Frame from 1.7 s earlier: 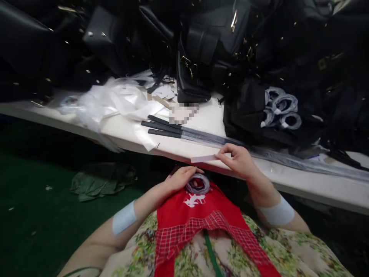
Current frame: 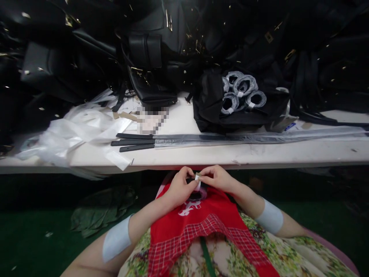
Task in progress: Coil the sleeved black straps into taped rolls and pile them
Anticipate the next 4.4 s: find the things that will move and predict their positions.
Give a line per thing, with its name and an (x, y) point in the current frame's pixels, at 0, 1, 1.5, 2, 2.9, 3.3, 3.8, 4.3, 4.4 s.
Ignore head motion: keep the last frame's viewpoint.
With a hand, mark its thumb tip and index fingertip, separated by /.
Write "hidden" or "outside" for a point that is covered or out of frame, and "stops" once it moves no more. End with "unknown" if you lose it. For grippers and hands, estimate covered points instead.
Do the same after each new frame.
sleeved black strap: (197, 190) (211, 170) (220, 175) (229, 180) (223, 174) (222, 170) (220, 170) (239, 161) (268, 144)
small paper strip: (198, 181) (206, 171) (215, 176) (224, 182) (222, 176) (219, 171) (217, 171) hidden hidden
left hand: (198, 181)/(193, 179) (211, 169)/(208, 169) unknown
right hand: (198, 179)/(197, 182) (229, 167)/(223, 152) (292, 106)/(287, 113) (292, 121)/(290, 129) (223, 180)/(226, 187) (223, 179)/(220, 184) (214, 173)/(211, 179) (239, 169)/(233, 160) (260, 153)/(264, 145)

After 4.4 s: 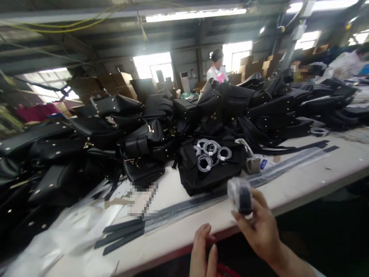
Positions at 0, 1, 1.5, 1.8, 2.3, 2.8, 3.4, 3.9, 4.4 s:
sleeved black strap: (240, 196) (207, 148) stops
sleeved black strap: (219, 199) (209, 205) (250, 232) (248, 259) (230, 250) (230, 225) (225, 243) (242, 241) (221, 241)
left hand: (212, 248)/(212, 229) (155, 223)/(161, 217) unknown
right hand: (234, 210)/(233, 200) (205, 213)/(200, 206) (251, 234)/(247, 230) outside (245, 248)/(232, 241) (253, 229)/(241, 221) (244, 267)/outside (268, 231)/(268, 259) (221, 262)/outside

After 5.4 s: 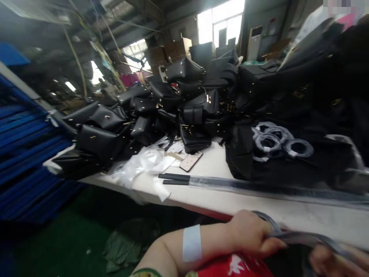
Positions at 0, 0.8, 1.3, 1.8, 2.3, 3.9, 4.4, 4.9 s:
sleeved black strap: (285, 235) (279, 228) (255, 191) (271, 222) (266, 213) (275, 261) (271, 261) (268, 260)
left hand: (278, 236)/(267, 239) (287, 233)/(270, 243) (241, 173)/(258, 190) (285, 233)/(265, 236) (255, 186)/(272, 212) (277, 249)/(276, 260) unknown

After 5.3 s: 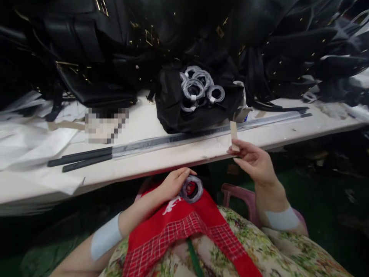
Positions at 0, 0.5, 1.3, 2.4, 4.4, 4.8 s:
sleeved black strap: (192, 189) (193, 188) (193, 190) (193, 193) (199, 183) (198, 179)
small paper strip: (234, 135) (200, 184) (197, 179) (197, 180) (197, 184) (198, 180)
left hand: (191, 170)/(196, 176) (192, 170)/(196, 175) (197, 179)/(196, 180) (196, 180)/(192, 183) (201, 189)/(199, 181) (201, 186)/(200, 176)
right hand: (235, 155)/(235, 142) (207, 186)/(206, 186) (198, 177)/(200, 180) (199, 178)/(195, 180) (250, 106)/(248, 111) (246, 117)/(248, 122)

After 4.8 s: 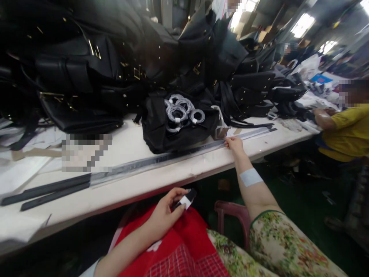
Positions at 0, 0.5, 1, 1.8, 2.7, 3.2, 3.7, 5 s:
sleeved black strap: (186, 201) (186, 195) (186, 203) (187, 197) (184, 191) (194, 120) (162, 109) (163, 109)
sleeved black strap: (176, 158) (176, 158) (176, 158) (176, 158) (176, 158) (176, 158) (176, 158) (188, 177)
small paper strip: (185, 202) (184, 195) (185, 202) (183, 198) (182, 194) hidden hidden hidden
black fabric bag: (179, 125) (179, 125) (179, 125) (179, 125) (179, 125) (177, 128) (170, 131) (173, 130)
left hand: (188, 209)/(187, 197) (187, 199)/(187, 188) (189, 206)/(191, 196) (185, 202)/(185, 192) (182, 197)/(187, 185) (167, 141)/(164, 138) (129, 112)/(126, 97) unknown
right hand: (225, 136)/(227, 141) (188, 198)/(189, 202) (189, 197)/(187, 200) (186, 202)/(191, 207) (175, 198)/(174, 195) (183, 131)/(187, 125) (161, 114)/(160, 114) (187, 172)/(182, 160)

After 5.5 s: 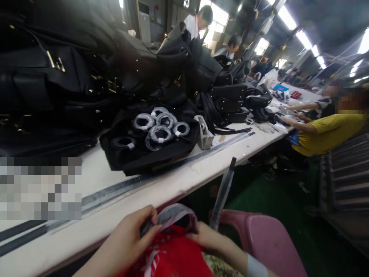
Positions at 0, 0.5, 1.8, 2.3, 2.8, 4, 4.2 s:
sleeved black strap: (187, 214) (187, 203) (177, 193) (192, 197) (211, 188) (198, 188) (200, 190)
left hand: (158, 224)/(153, 232) (151, 246)/(145, 251) (121, 196)/(112, 215) (173, 198)/(176, 198) (209, 201)/(201, 213) (190, 187)/(187, 189) (197, 196)/(188, 206)
right hand: (186, 237)/(185, 235) (198, 197)/(189, 195) (180, 205)/(174, 206) (207, 196)/(197, 221) (209, 190)/(208, 175) (209, 201)/(205, 206) (206, 193)/(207, 192)

